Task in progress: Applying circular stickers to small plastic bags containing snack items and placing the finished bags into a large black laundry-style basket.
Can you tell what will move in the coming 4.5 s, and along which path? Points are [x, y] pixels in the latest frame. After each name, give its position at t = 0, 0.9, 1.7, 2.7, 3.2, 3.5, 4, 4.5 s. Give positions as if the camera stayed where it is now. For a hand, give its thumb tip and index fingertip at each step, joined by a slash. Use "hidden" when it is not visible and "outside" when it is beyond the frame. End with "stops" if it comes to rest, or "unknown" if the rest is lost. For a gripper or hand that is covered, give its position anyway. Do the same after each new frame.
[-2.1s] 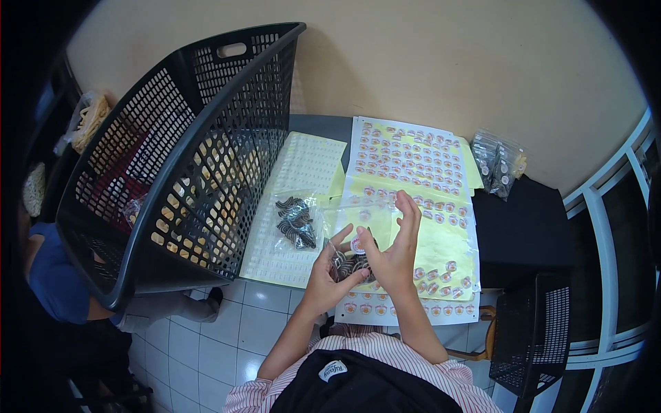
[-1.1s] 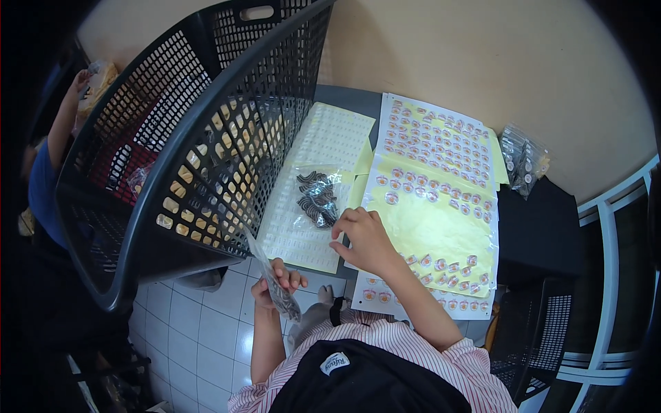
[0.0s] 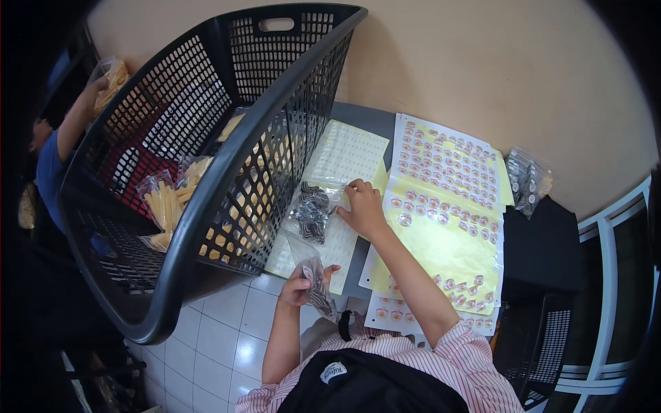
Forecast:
clear bag of dark striped snacks: [314, 279] [314, 277] [349, 256] [438, 282] [445, 285] [448, 284] [467, 278] [503, 255]
small white label: hidden [340, 191] [376, 201] [409, 245] [411, 246] [412, 246] [407, 244] [400, 223]
left hand: [307, 284]/[318, 272] [304, 282]/[317, 268] [338, 265]/[338, 250] [407, 276]/[406, 234] [414, 282]/[412, 234] [416, 282]/[413, 233] [418, 284]/[411, 233] [431, 258]/[404, 210]
right hand: [341, 211]/[345, 191] [337, 207]/[342, 192] [381, 201]/[386, 199] [417, 246]/[426, 223] [416, 246]/[434, 216] [416, 246]/[437, 216] [424, 245]/[445, 216] [440, 278]/[455, 238]

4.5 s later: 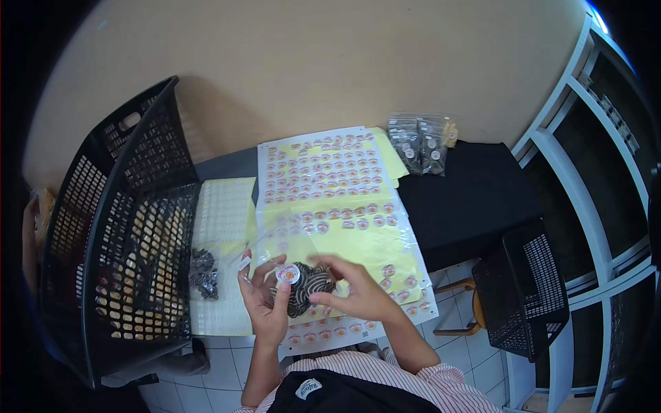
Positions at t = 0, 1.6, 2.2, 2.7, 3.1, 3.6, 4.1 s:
clear bag of dark striped snacks: [294, 275] [430, 148] [429, 154] stops
clear bag of dark striped snacks: [205, 272] [205, 263] [281, 276] [271, 282] [276, 302] [269, 307] [268, 309]
left hand: [291, 282]/[247, 249] [211, 286]/[196, 271] [263, 311]/[267, 272] [266, 285]/[261, 246] [276, 285]/[264, 269] [268, 289]/[243, 263] [268, 291]/[240, 270]
right hand: [310, 297]/[315, 251] [427, 170]/[437, 158] [297, 249]/[291, 243] [296, 261]/[293, 262] [282, 277]/[283, 272] [275, 286]/[281, 282] [274, 288]/[278, 286]

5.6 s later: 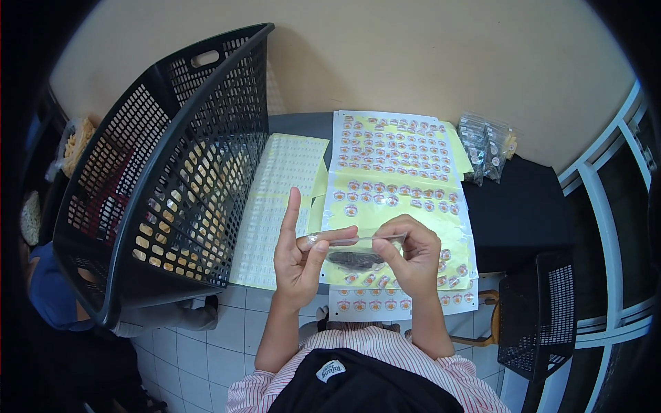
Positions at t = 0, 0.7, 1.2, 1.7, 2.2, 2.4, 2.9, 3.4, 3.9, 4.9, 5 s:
clear bag of dark striped snacks: [354, 254] [342, 267] [320, 304] [305, 286] [288, 247] [290, 245] [294, 245] [313, 241] [316, 240] [326, 241] [322, 240]
round logo sticker: [351, 211] [351, 211] [351, 211] [351, 211] [351, 211] [349, 211] [350, 210] [307, 236] [315, 234] [328, 243] [324, 240]
left hand: [324, 240]/[289, 192] [340, 258]/[303, 214] [332, 314]/[324, 267] [302, 298]/[306, 281] [276, 251]/[286, 240] [279, 251]/[287, 242] [287, 251]/[291, 241] [326, 257]/[317, 236] [331, 257]/[323, 235] [334, 252]/[329, 238] [331, 250]/[326, 238]
right hand: [375, 242]/[376, 236] [349, 259]/[352, 255] [329, 307]/[338, 299] [323, 287]/[328, 251] [355, 218]/[362, 209] [356, 215]/[361, 214] [357, 210]/[361, 210] [323, 234]/[330, 231] [330, 233]/[337, 229] [333, 236]/[366, 185] [331, 242]/[363, 187]

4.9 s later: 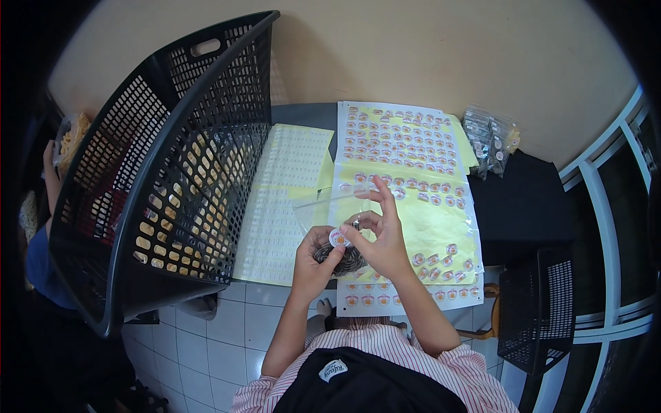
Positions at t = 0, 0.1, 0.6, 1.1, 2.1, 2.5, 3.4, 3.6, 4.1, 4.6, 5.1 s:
clear bag of dark striped snacks: [335, 235] [331, 235] [300, 266] [281, 277] [285, 274] [284, 273] [293, 244] [303, 237] [352, 247] [352, 260] [357, 259]
round logo sticker: [340, 239] [335, 236] [297, 270] [268, 274] [274, 271] [274, 270] [284, 242] [301, 234] [358, 241] hidden hidden
small white label: hidden hidden hidden hidden hidden [294, 197] [327, 168] [354, 175] [369, 216] [344, 223] [350, 226]
left hand: [342, 247]/[337, 232] [339, 245]/[334, 232] [303, 277]/[300, 260] [282, 281]/[282, 269] [288, 280]/[287, 269] [289, 278]/[287, 267] [290, 257]/[285, 237] [306, 251]/[300, 229] [346, 247]/[336, 213] [364, 262]/[344, 216] [370, 267]/[350, 220]
right hand: [342, 231]/[376, 178] [340, 236]/[372, 180] [330, 271]/[321, 214] [292, 206]/[293, 184] [293, 204]/[293, 188] [294, 204]/[295, 194] [325, 170]/[331, 169] [355, 177]/[359, 176] [371, 218]/[369, 214] [353, 226]/[359, 202] [358, 227]/[366, 202]

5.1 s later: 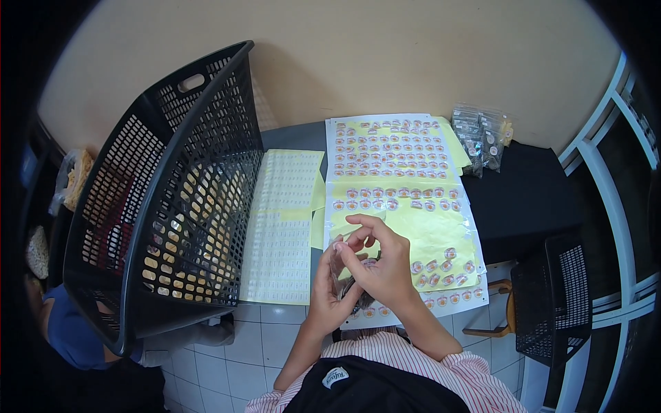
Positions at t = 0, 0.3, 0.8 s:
clear bag of dark striped snacks: [349, 275] [353, 274] [376, 265]
small white label: [338, 245] [341, 246] [360, 244]
left hand: [364, 281]/[340, 237] [368, 284]/[343, 239] [384, 281]/[362, 235]
right hand: [345, 245]/[350, 220] [350, 245]/[357, 222] [368, 244]/[381, 216]

